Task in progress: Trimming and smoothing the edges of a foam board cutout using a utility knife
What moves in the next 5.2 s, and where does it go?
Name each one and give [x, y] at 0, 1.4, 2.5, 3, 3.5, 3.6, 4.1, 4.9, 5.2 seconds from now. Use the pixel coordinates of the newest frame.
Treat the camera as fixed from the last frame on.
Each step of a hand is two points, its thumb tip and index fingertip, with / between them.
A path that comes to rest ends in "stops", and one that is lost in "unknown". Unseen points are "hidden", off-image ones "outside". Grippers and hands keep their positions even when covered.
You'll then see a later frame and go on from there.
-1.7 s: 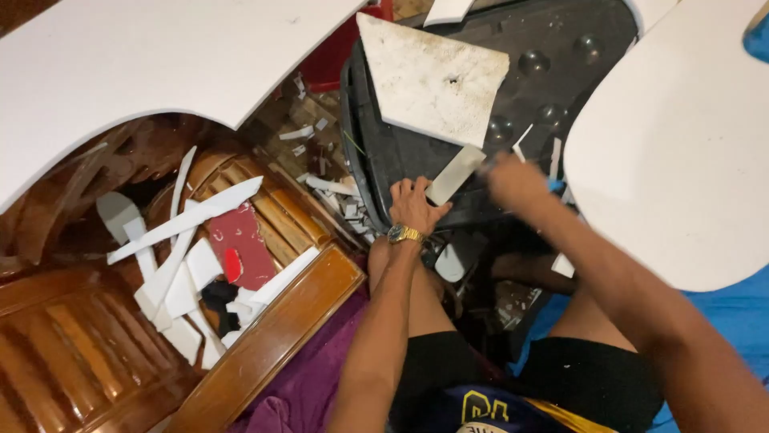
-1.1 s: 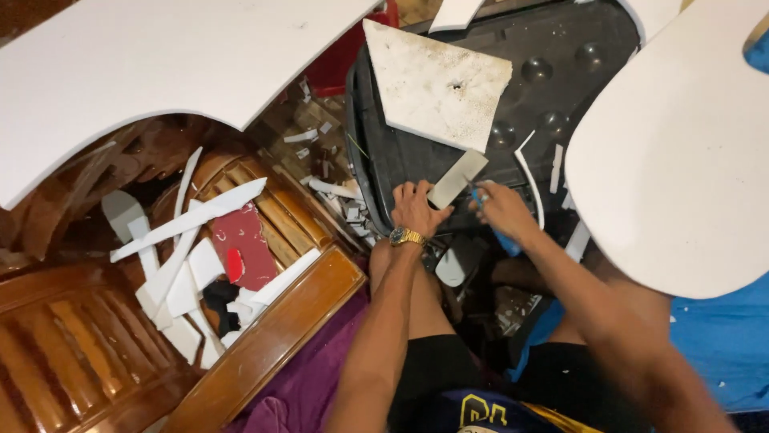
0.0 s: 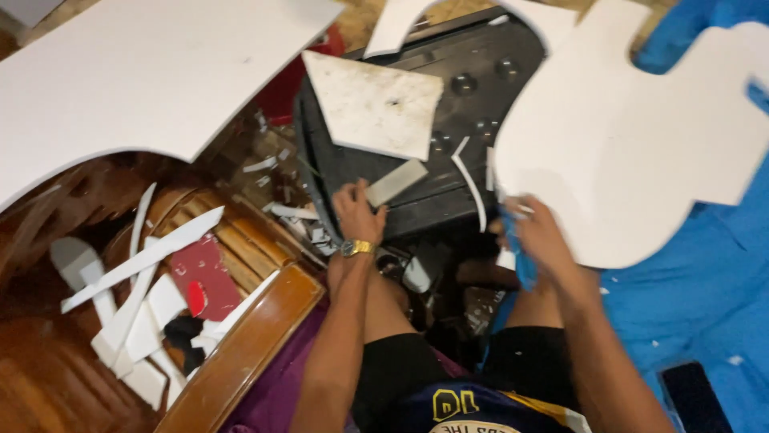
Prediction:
blue utility knife: [514, 238] [700, 305] outside outside [749, 100] [658, 184] [506, 290] [512, 271] [615, 260]
large white foam board cutout with U-shaped notch: [625, 138] [541, 140] [589, 143] [664, 232] [608, 132] [589, 118] [567, 133] [581, 130] [549, 109]
left hand: [385, 210]/[365, 183] [336, 203]/[333, 185] [498, 348]/[493, 312] [384, 248]/[399, 228] [432, 262]/[427, 246] [432, 267]/[426, 248] [423, 250]/[423, 239] [416, 249]/[414, 230] [427, 269]/[420, 247]
right hand: [514, 217]/[507, 201] [689, 278]/[696, 256] outside unknown

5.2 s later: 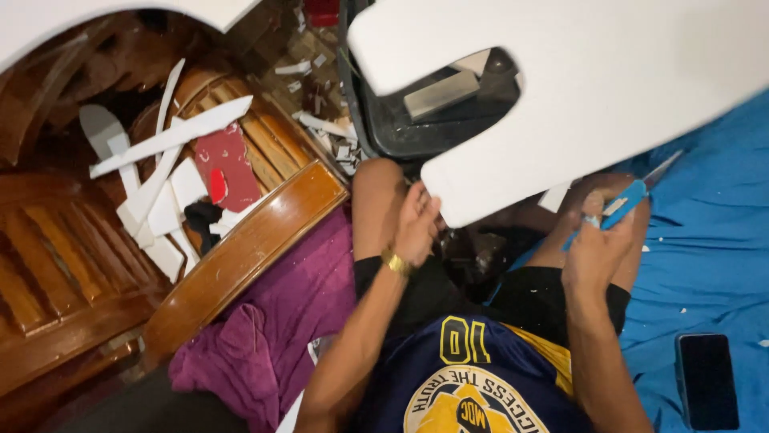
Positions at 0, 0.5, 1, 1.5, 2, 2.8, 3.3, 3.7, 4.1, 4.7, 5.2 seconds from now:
blue utility knife: [625, 202] [640, 161] [710, 127] [746, 136] [619, 127] [397, 111] [398, 117] [401, 120] [399, 119] [404, 115] [393, 122]
large white foam board cutout with U-shaped notch: [589, 66] [533, 72] [552, 66] [561, 95] [562, 99] [539, 78] [542, 80] stops
left hand: [436, 202]/[432, 183] [467, 261]/[461, 229] [389, 172]/[398, 160] [374, 126]/[391, 113] [398, 134]/[401, 120] [370, 99]/[372, 84] [374, 101]/[376, 86] stops
right hand: [594, 197]/[598, 191] [611, 167]/[610, 157] [683, 133]/[681, 125] [715, 148]/[719, 132] unknown

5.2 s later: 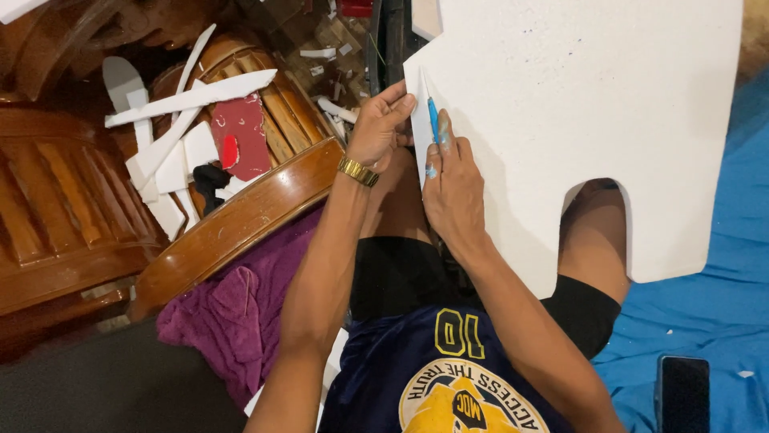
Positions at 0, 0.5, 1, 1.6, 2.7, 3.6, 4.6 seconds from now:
right hand: [436, 149]/[440, 112] [434, 147]/[438, 114] [441, 142]/[429, 131] [434, 139]/[431, 123] [432, 145]/[435, 121] [429, 143]/[435, 121] [426, 142]/[428, 127]

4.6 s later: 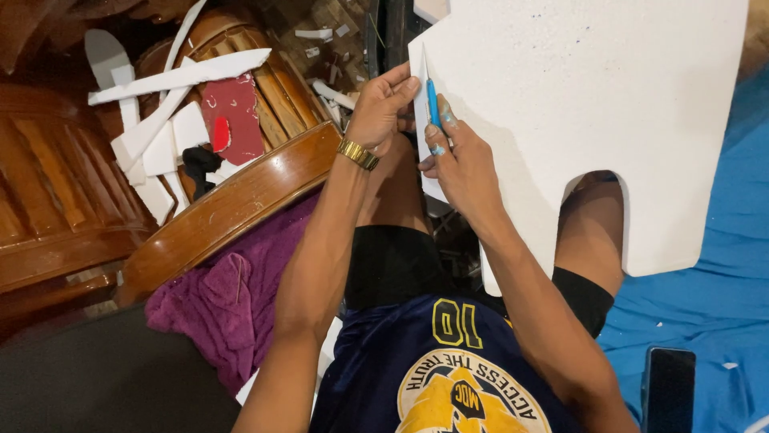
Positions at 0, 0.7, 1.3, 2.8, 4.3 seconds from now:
blue utility knife: [433, 101] [432, 105] [433, 122] [440, 181] [474, 229]
right hand: [431, 128]/[432, 112] [428, 131]/[425, 132] [430, 148]/[431, 133] [439, 206]/[434, 214] [487, 258]/[469, 258]

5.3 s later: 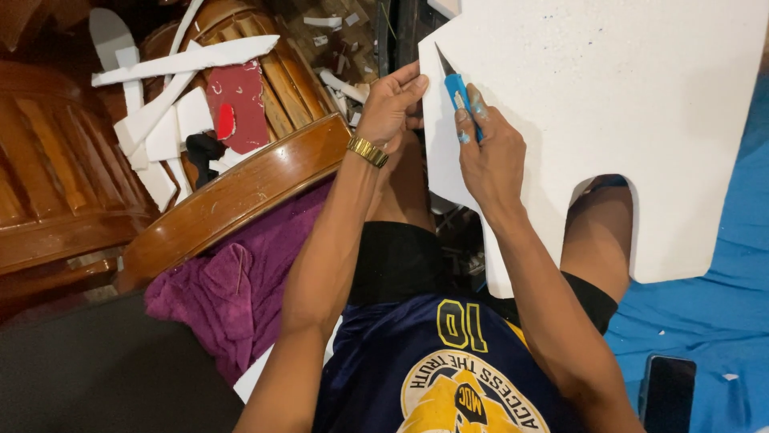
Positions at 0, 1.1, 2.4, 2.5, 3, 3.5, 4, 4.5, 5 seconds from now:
blue utility knife: [458, 94] [455, 95] [452, 108] [452, 109] [452, 116] [453, 128] [455, 139] [455, 153] [457, 168]
right hand: [461, 113]/[468, 91] [460, 116]/[467, 93] [455, 129]/[462, 105] [456, 130]/[463, 107] [456, 135]/[459, 113] [457, 147]/[459, 126] [458, 159]/[462, 136] [460, 173]/[461, 165] [460, 186]/[461, 171]

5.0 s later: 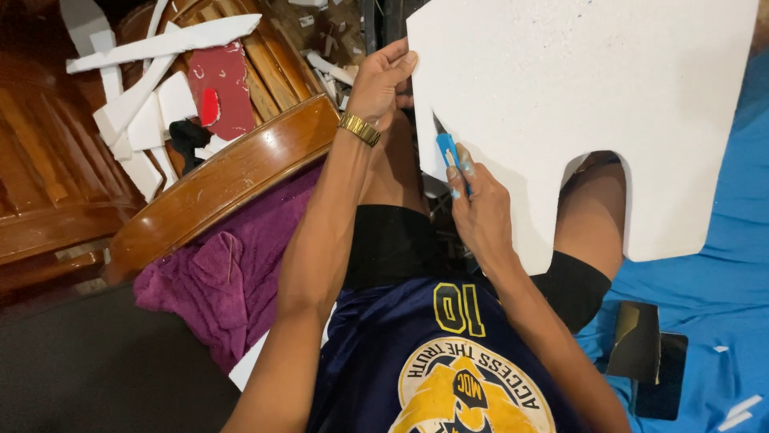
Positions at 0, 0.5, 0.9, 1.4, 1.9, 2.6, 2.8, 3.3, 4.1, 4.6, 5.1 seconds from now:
blue utility knife: [448, 152] [450, 171] [453, 182] [451, 194] [498, 149] [465, 156] [543, 168] [570, 175] [619, 138] [656, 128] [632, 124]
large white foam board cutout with U-shaped notch: [583, 76] [583, 76] [584, 75] [584, 74] [576, 72] [560, 61] [554, 66] [578, 65] [630, 11] outside [674, 11]
left hand: [413, 57]/[414, 41] [415, 56]/[417, 39] [415, 55]/[417, 38] [413, 54]/[415, 38] [410, 58]/[414, 41] [397, 56]/[394, 36] [414, 56]/[397, 38] [401, 38]/[404, 25] [398, 14]/[410, 6] [423, 26]/[423, 3] [480, 108]/[481, 90]
right hand: [452, 170]/[452, 155] [455, 190]/[454, 201] [457, 201]/[456, 212] [455, 212]/[452, 198] [471, 173]/[490, 157] [437, 166]/[451, 168] [508, 171]/[524, 171] [531, 184]/[549, 183] [571, 151]/[591, 143] [609, 147]/[630, 132] [577, 130]/[603, 122]

